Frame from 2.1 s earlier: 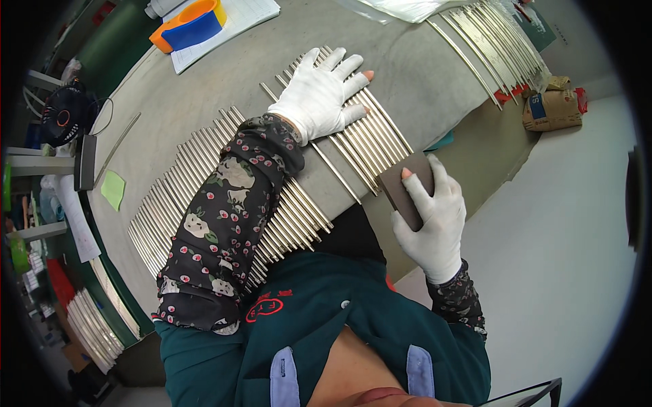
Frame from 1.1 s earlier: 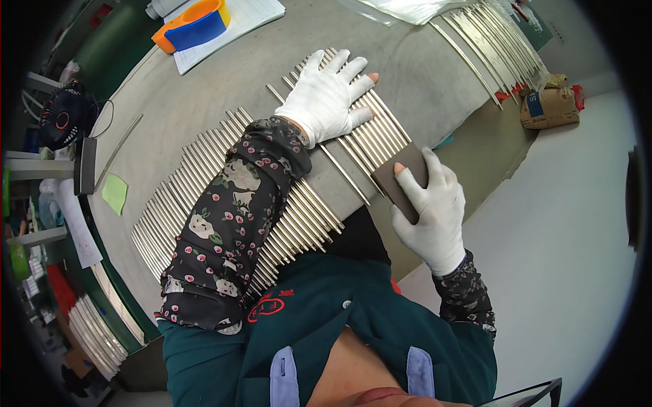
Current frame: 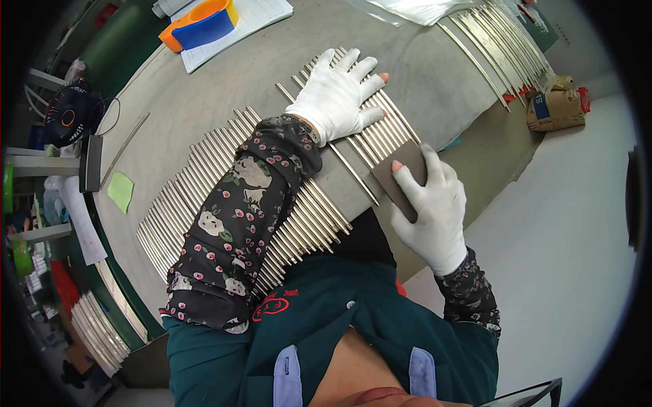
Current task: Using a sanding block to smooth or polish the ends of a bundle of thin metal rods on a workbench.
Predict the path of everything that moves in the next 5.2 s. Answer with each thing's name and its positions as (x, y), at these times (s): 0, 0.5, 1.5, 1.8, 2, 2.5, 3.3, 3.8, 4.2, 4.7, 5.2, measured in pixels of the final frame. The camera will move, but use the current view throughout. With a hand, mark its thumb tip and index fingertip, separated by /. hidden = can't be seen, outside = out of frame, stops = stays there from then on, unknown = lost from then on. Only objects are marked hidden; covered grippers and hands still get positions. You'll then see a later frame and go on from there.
dark brown sanding block: (400, 177) (380, 152) (420, 180) (415, 175) (395, 144) (423, 172) (435, 213) (400, 214) (411, 223) (420, 212) (386, 152)
bundle of thin metal rods: (369, 120) (365, 117) (377, 123) (376, 123) (379, 120) (378, 119) (366, 124) (358, 128) stops
bundle of thin metal rods: (285, 182) (285, 182) (285, 182) (285, 182) (285, 182) (285, 182) (285, 182) (285, 182) (284, 187) (308, 161) (310, 162)
right hand: (400, 203)/(396, 165) (384, 180)/(378, 142) (414, 204)/(420, 166) (410, 198)/(412, 162) (396, 175)/(395, 137) (419, 195)/(421, 157) (431, 236)/(432, 203) (398, 240)/(397, 205) (407, 246)/(409, 212) (411, 239)/(415, 202) (388, 179)/(386, 143)

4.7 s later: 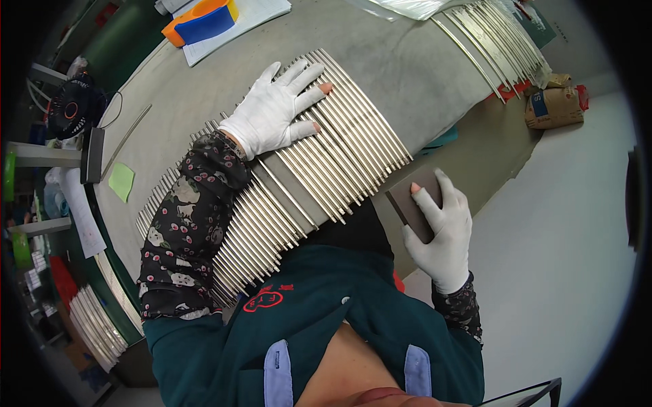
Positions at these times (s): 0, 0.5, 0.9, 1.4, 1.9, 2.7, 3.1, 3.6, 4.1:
dark brown sanding block: (417, 201) (382, 141) (400, 218) (398, 214) (348, 161) (382, 200) (373, 193) (395, 194) (350, 175)
bundle of thin metal rods: (306, 151) (308, 151) (308, 152) (307, 156) (303, 158) (304, 160) (304, 160) (298, 162) (290, 166)
left hand: (321, 131)/(328, 83) (322, 132)/(328, 85) (317, 131)/(325, 85) (288, 150)/(295, 101) (290, 157)/(297, 100) unknown
right hand: (408, 229)/(412, 191) (384, 168)/(382, 132) (397, 245)/(395, 207) (393, 240)/(392, 202) (354, 187)/(343, 148) (382, 225)/(375, 188) (371, 213)/(361, 175) (393, 222)/(386, 182) (353, 200)/(340, 162)

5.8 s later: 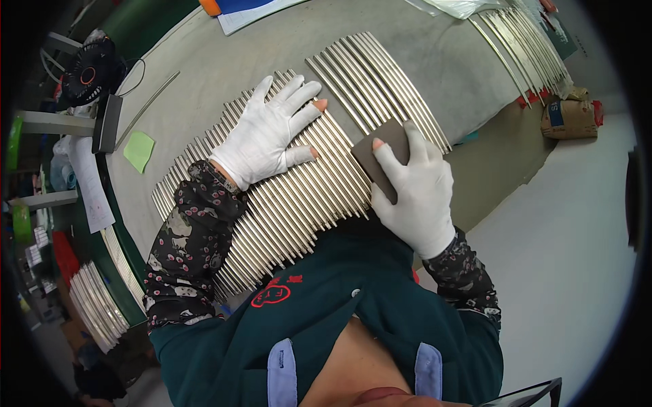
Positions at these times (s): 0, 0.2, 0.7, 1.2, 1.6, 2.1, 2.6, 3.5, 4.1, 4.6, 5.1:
dark brown sanding block: (382, 157) (428, 200) (448, 192) (448, 187) (451, 177) (443, 137) (453, 186) (407, 212) (407, 166) (399, 149) (421, 182)
bundle of thin metal rods: (384, 103) (384, 103) (384, 103) (396, 99) (398, 99) stops
bundle of thin metal rods: (323, 149) (319, 147) (315, 152) (312, 153) (312, 153) (312, 153) (317, 150) (333, 139) stops
left hand: (320, 160)/(325, 99) (319, 157)/(322, 99) (347, 152)/(367, 92) (367, 138)/(378, 82) (373, 132)/(378, 78) (380, 124)/(383, 76) (298, 152)/(308, 96) (313, 113)/(314, 64) unknown
right hand: (387, 191)/(384, 152) (429, 226)/(428, 190) (440, 215)/(451, 178) (438, 210)/(450, 173) (441, 199)/(452, 164) (438, 158)/(444, 121) (448, 208)/(457, 170) (404, 241)/(404, 201) (403, 191)/(403, 150) (397, 175)/(397, 134) (415, 207)/(417, 167)

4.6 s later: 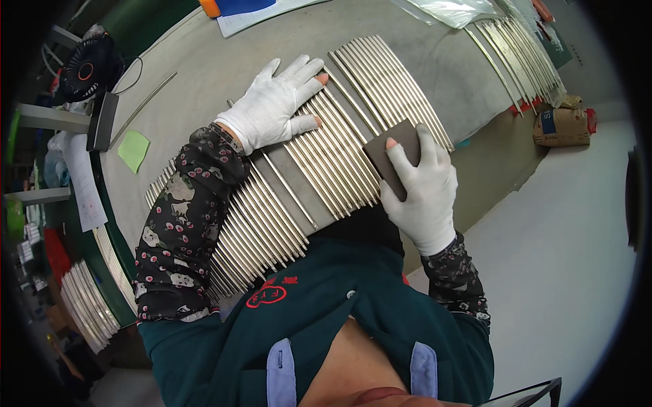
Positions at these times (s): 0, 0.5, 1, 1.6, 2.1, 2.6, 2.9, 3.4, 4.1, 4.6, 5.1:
dark brown sanding block: (393, 157) (414, 189) (430, 203) (407, 196) (416, 207) (367, 159) (372, 167) (403, 207) (391, 197) (371, 154) (411, 182)
left hand: (322, 126)/(325, 75) (327, 124)/(330, 74) (324, 125)/(327, 74) (326, 127)/(324, 75) (318, 125)/(318, 74) (313, 132)/(311, 79) (311, 130)/(312, 79) unknown
right hand: (390, 182)/(392, 141) (407, 213)/(411, 175) (422, 229)/(426, 192) (396, 205)/(395, 167) (411, 235)/(412, 197) (369, 189)/(369, 149) (373, 192)/(369, 151) (400, 233)/(399, 193) (392, 222)/(388, 184) (376, 188)/(373, 148) (407, 206)/(409, 171)

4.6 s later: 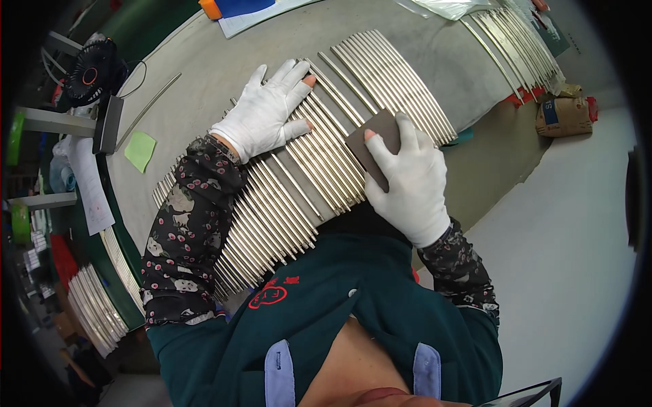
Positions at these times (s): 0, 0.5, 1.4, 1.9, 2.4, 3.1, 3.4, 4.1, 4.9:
dark brown sanding block: (374, 147) (415, 172) (364, 156) (393, 177) (405, 183) (401, 185) (402, 186) (414, 186) (365, 156)
bundle of thin metal rods: (333, 139) (338, 136) (336, 135) (340, 133) (342, 130) stops
left hand: (312, 126)/(310, 78) (317, 122)/(317, 72) (301, 154)/(307, 102) (317, 141)/(323, 93) (321, 140)/(326, 89) (324, 156)/(330, 103) stops
right hand: (381, 180)/(376, 140) (413, 197)/(413, 161) (368, 182)/(361, 142) (392, 203)/(388, 163) (406, 207)/(406, 169) (399, 208)/(397, 169) (402, 212)/(397, 172) (411, 209)/(409, 170) (366, 182)/(361, 141)

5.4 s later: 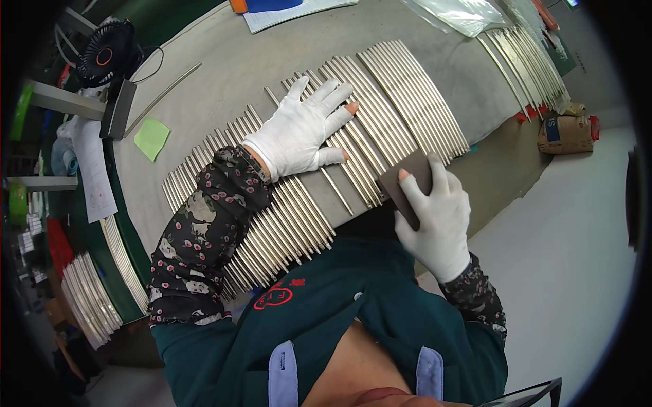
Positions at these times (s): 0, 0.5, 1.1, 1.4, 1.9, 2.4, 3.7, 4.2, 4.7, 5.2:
dark brown sanding block: (406, 186) (405, 170) (426, 187) (418, 204) (374, 156) (404, 207) (392, 206) (369, 177) (396, 193) (405, 212)
left hand: (348, 159)/(351, 100) (353, 155)/(356, 98) (351, 155)/(355, 96) (322, 182)/(337, 125) unknown
right hand: (404, 213)/(404, 175) (401, 194)/(404, 156) (421, 211)/(425, 174) (412, 228)/(416, 188) (373, 183)/(370, 142) (399, 235)/(401, 193) (390, 230)/(388, 192) (368, 206)/(367, 167) (389, 215)/(388, 175) (399, 239)/(402, 198)

